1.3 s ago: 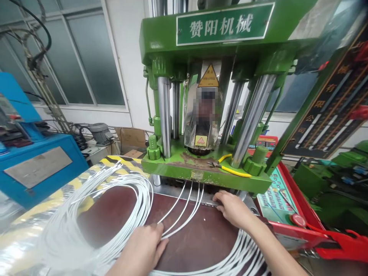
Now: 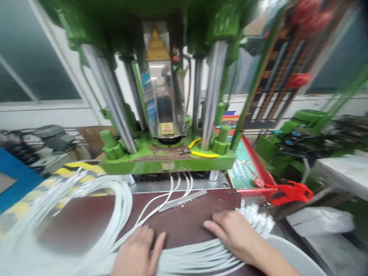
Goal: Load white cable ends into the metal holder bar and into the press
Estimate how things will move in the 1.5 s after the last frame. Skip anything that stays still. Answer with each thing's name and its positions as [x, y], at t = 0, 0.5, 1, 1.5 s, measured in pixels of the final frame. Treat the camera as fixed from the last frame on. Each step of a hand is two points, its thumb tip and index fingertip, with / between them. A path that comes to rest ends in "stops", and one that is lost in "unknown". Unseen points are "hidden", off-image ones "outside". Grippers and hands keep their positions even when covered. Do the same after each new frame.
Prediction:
metal holder bar: [183, 200] [180, 207] [185, 223] [180, 224]
left hand: [162, 238]/[154, 251] [168, 259]/[159, 256] [161, 259]/[160, 251] [156, 242]/[155, 253]
right hand: [209, 224]/[219, 236] [189, 208]/[191, 201] [195, 221]/[197, 221] [188, 249]/[186, 237]

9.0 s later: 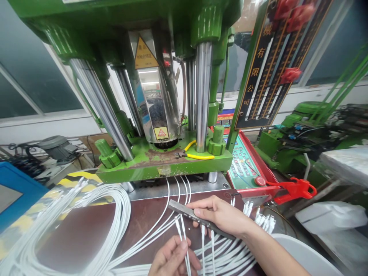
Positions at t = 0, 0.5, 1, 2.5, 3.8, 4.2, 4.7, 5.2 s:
metal holder bar: [198, 219] [198, 219] [198, 220] [200, 219] [194, 218] [195, 219] [206, 202] [205, 207]
bunch of four white cables: [173, 210] [173, 210] [173, 210] [173, 210] [173, 210] [173, 210] [177, 223] [170, 228]
bunch of four white cables: [198, 251] [198, 252] [198, 255] [200, 257] [197, 250] [196, 249] [206, 234] [204, 233]
right hand: [195, 211]/[185, 207] [195, 213]/[184, 207] [193, 213]/[184, 206] [195, 216]/[186, 208] [193, 214]/[184, 209] [193, 218]/[185, 213] [206, 201]/[202, 197] [203, 206]/[199, 200]

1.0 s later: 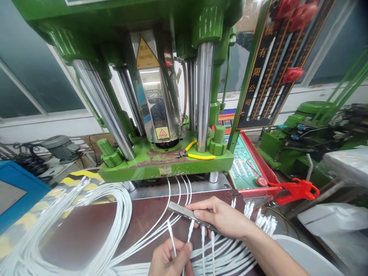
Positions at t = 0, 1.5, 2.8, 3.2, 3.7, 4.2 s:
metal holder bar: [198, 219] [201, 218] [195, 216] [195, 217] [207, 201] [205, 207]
bunch of four white cables: [171, 213] [171, 213] [171, 213] [171, 213] [178, 222] [171, 226]
bunch of four white cables: [198, 253] [200, 255] [198, 248] [197, 247] [206, 233] [205, 232]
right hand: [194, 211]/[185, 205] [196, 214]/[186, 207] [193, 213]/[184, 208] [194, 216]/[186, 211] [207, 200]/[203, 196] [204, 205]/[200, 200]

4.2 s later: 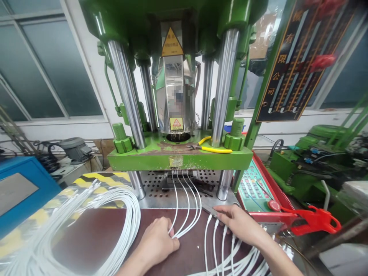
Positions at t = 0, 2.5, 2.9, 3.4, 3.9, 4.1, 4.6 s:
metal holder bar: [220, 216] hidden hidden hidden hidden hidden [199, 235]
metal holder bar: [182, 172] [180, 216] [173, 234] [179, 235] [181, 235] [181, 241] [195, 241]
bunch of four white cables: [186, 219] [183, 253] outside outside outside outside outside
white plastic molding runner: hidden [183, 220] [177, 242] [186, 242] [187, 242] [186, 248] hidden
right hand: [219, 213]/[213, 208] [203, 196]/[200, 205] [204, 222]/[199, 219] [206, 259]/[189, 232] [199, 267]/[184, 219] [194, 264]/[175, 224] [292, 245]/[287, 228]

